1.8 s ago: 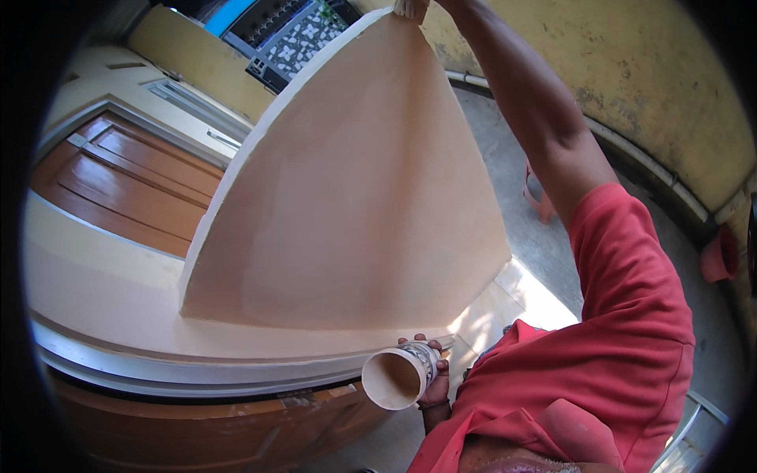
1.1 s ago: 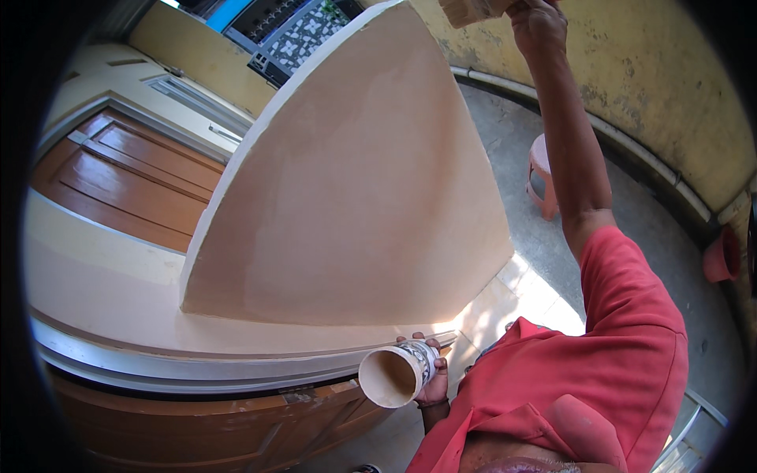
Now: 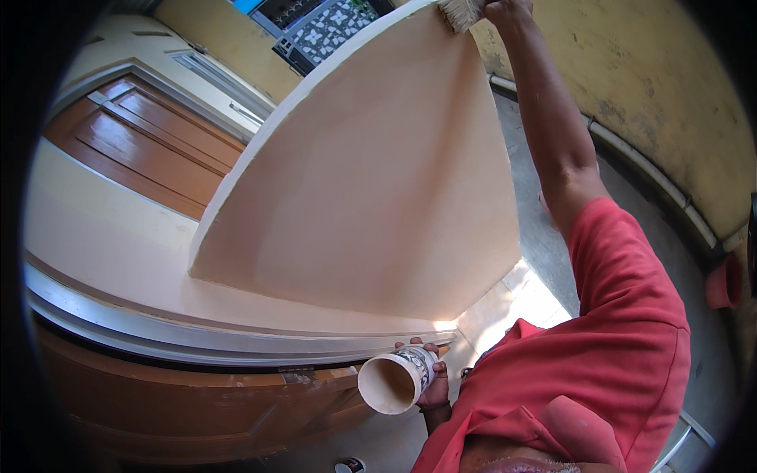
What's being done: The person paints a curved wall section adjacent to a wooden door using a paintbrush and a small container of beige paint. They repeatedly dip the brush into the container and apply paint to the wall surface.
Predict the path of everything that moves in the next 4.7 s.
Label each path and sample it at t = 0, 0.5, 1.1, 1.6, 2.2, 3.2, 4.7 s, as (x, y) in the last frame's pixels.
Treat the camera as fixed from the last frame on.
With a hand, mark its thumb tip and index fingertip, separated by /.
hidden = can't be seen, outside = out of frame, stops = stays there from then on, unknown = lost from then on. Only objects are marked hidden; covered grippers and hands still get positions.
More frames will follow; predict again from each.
paintbrush with orange-tipped handle: (475, 8) (504, 17) (487, 16) (511, 13) (545, 185) (358, 140) (464, 192)
right hand: outside outside/(527, 5) outside outside (547, 160)/(543, 171) (360, 150)/(346, 144) (470, 183)/(471, 176)

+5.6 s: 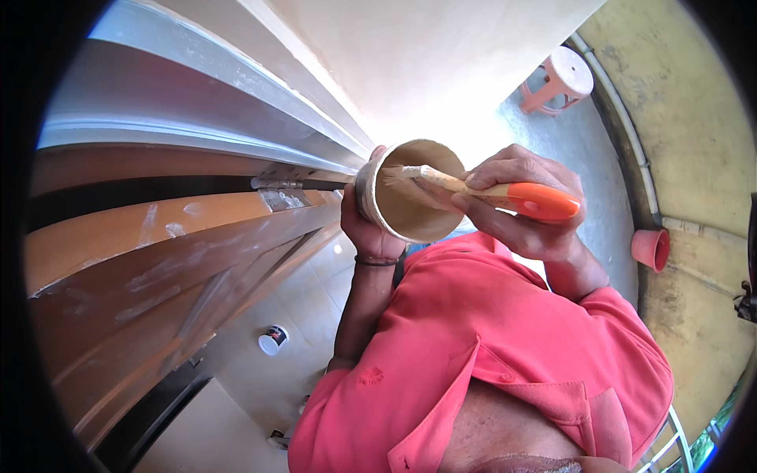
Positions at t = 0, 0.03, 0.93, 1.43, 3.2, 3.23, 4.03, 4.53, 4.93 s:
paintbrush with orange-tipped handle: (467, 189) (461, 187) (437, 166) (456, 174) (496, 135) (495, 130) (421, 76) (355, 29) (383, 40)
small white container of beige paint: (412, 192) (410, 192) (409, 185) (408, 178) (402, 186) (401, 187) (374, 238) (361, 252) (351, 258)
left hand: (332, 190)/(380, 148) (333, 190)/(380, 149) (335, 184)/(373, 147) (339, 183)/(367, 153) (391, 178)/(411, 149) (393, 178)/(411, 149) (352, 230)/(367, 188) (334, 241)/(353, 197) (329, 244)/(344, 207)
right hand: (460, 202)/(479, 183) (453, 201)/(471, 181) (431, 176)/(440, 155) (469, 185)/(479, 165) (515, 158)/(524, 132) (512, 155)/(521, 131) (441, 91)/(439, 92) (366, 54)/(369, 61) (382, 59)/(381, 83)

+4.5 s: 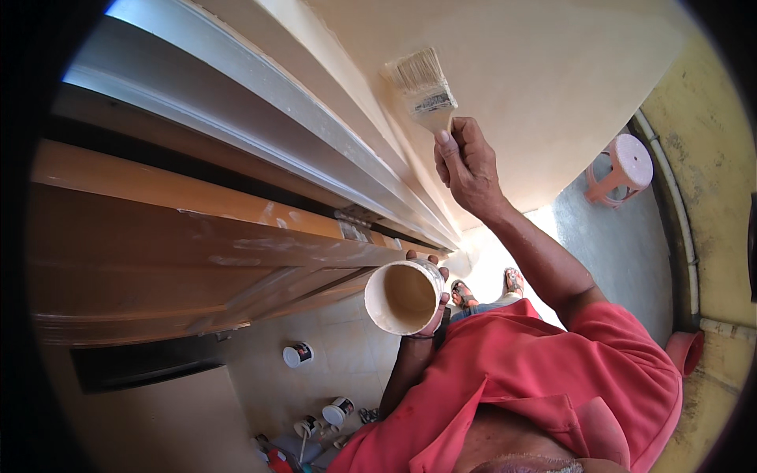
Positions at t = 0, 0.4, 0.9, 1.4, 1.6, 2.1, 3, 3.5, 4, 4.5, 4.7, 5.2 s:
paintbrush with orange-tipped handle: (436, 115) (454, 130) (455, 137) (462, 135) (422, 72) (458, 203) (446, 163) (455, 202) (450, 141) (471, 101) (469, 146) (494, 104)
small white container of beige paint: (403, 297) (394, 300) (392, 299) (392, 304) (394, 300) (388, 304) (391, 302) (391, 301) (392, 297) (392, 297) (393, 292) (398, 290)
left hand: (384, 281)/(411, 250) (379, 282)/(401, 257) (376, 281)/(401, 257) (375, 285)/(401, 262) (377, 283)/(403, 259) (374, 284)/(397, 261) (374, 284)/(398, 261) (374, 281)/(401, 258) (375, 277)/(403, 253) (374, 280)/(401, 255) (374, 274)/(406, 250) (383, 269)/(410, 246)
right hand: (441, 138)/(444, 143) (451, 146)/(449, 164) (460, 150)/(451, 171) (464, 141)/(451, 163) (430, 92)/(427, 120) (460, 207)/(457, 224) (446, 173)/(446, 191) (455, 197)/(451, 211) (456, 128)/(441, 159) (479, 107)/(468, 140) (477, 153)/(469, 180) (504, 130)/(493, 131)

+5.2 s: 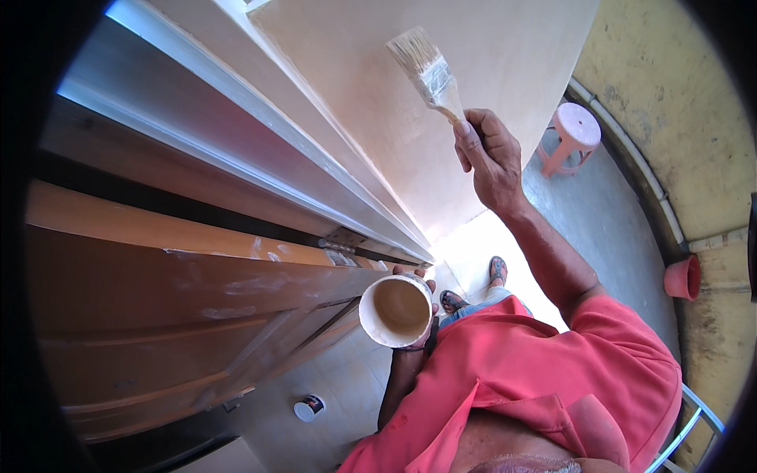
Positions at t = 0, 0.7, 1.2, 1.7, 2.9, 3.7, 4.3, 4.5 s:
paintbrush with orange-tipped handle: (447, 102) (438, 146) (444, 181) (456, 98) (410, 68) (415, 200) (428, 211) (420, 202)
small white container of beige paint: (396, 310) (391, 303) (394, 305) (391, 304) (388, 307) (378, 323) (387, 331) (387, 330)
left hand: (375, 294)/(395, 265) (370, 288)/(390, 260) (373, 291)/(396, 262) (370, 290)/(391, 261) (366, 292)/(385, 263) (362, 307)/(381, 275) (370, 314)/(392, 282) (372, 311)/(390, 281)
right hand: (463, 122)/(451, 128) (438, 159)/(451, 169) (446, 182)/(446, 200) (463, 101)/(450, 136) (422, 63)/(402, 104) (419, 209)/(426, 215) (427, 218)/(429, 231) (416, 204)/(419, 219)

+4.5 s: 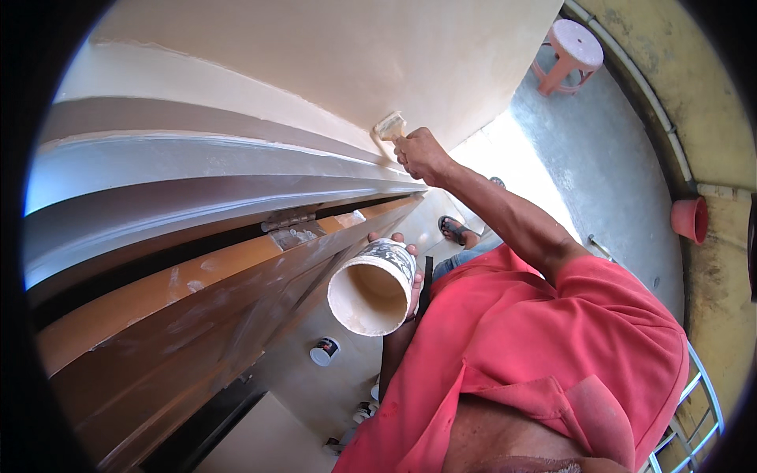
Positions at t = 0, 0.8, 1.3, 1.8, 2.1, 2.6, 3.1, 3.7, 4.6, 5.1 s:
paintbrush with orange-tipped handle: (396, 135) (400, 134) (410, 151) (420, 139) (419, 125) (416, 101) (422, 127) (432, 115) (411, 132) (377, 86)
small white container of beige paint: (373, 289) (368, 289) (375, 280) (381, 285) (381, 280) (382, 273) (386, 265) (388, 279) (383, 281) (388, 274)
left hand: (353, 270)/(369, 233) (347, 271)/(367, 233) (360, 258)/(384, 224) (359, 266)/(389, 230) (356, 260)/(386, 221) (354, 255)/(385, 217) (361, 244)/(394, 206) (369, 243)/(401, 223) (356, 258)/(393, 230) (361, 253)/(394, 221)
right hand: (391, 138)/(397, 155) (402, 144)/(413, 149) (412, 156)/(422, 167) (419, 146)/(426, 162) (420, 124)/(423, 149) (420, 110)/(426, 123) (426, 130)/(434, 145) (432, 118)/(437, 137) (414, 133)/(422, 154) (389, 99)/(394, 127)

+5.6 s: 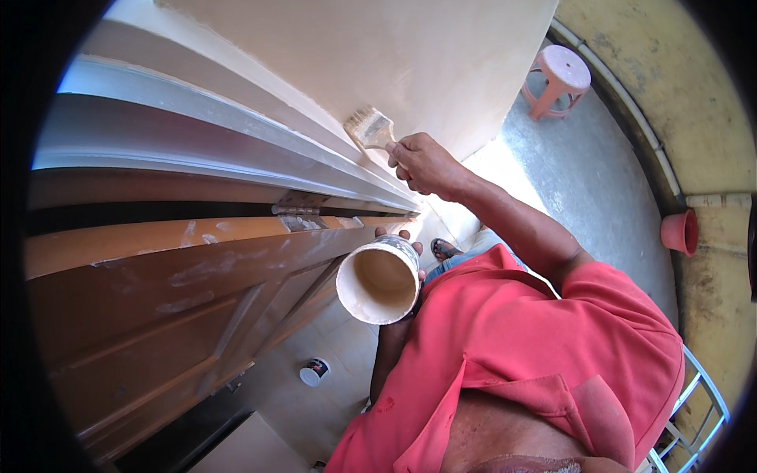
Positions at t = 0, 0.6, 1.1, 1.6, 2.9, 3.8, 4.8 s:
paintbrush with orange-tipped handle: (383, 141) (434, 174) (447, 107) (428, 112) (442, 153) (417, 3) (451, 167)
right hand: (388, 142)/(395, 168) (438, 175)/(443, 194) (458, 126)/(460, 132) (438, 120)/(442, 134) (445, 153)/(451, 165) (422, 0)/(419, 22) (449, 192)/(442, 170)

